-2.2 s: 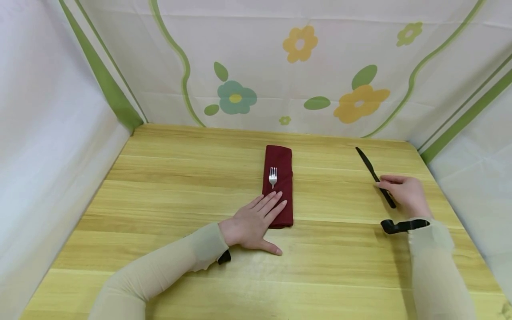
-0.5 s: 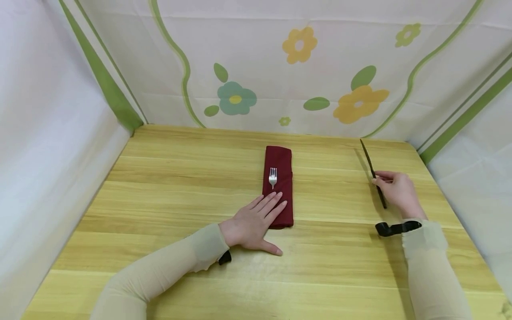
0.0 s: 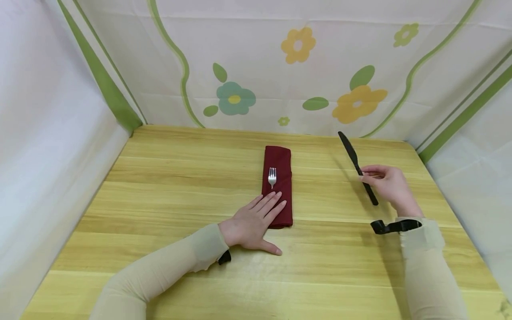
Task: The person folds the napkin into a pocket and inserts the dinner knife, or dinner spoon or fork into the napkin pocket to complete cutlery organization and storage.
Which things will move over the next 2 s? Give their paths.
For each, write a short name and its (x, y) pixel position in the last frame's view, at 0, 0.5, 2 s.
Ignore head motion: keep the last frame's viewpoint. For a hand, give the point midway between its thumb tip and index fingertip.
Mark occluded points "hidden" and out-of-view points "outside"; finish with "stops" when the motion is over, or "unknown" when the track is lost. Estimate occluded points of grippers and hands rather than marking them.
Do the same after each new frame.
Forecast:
black dinner knife: (358, 168) (346, 161) (298, 157)
right hand: (363, 173) (350, 168) (296, 172)

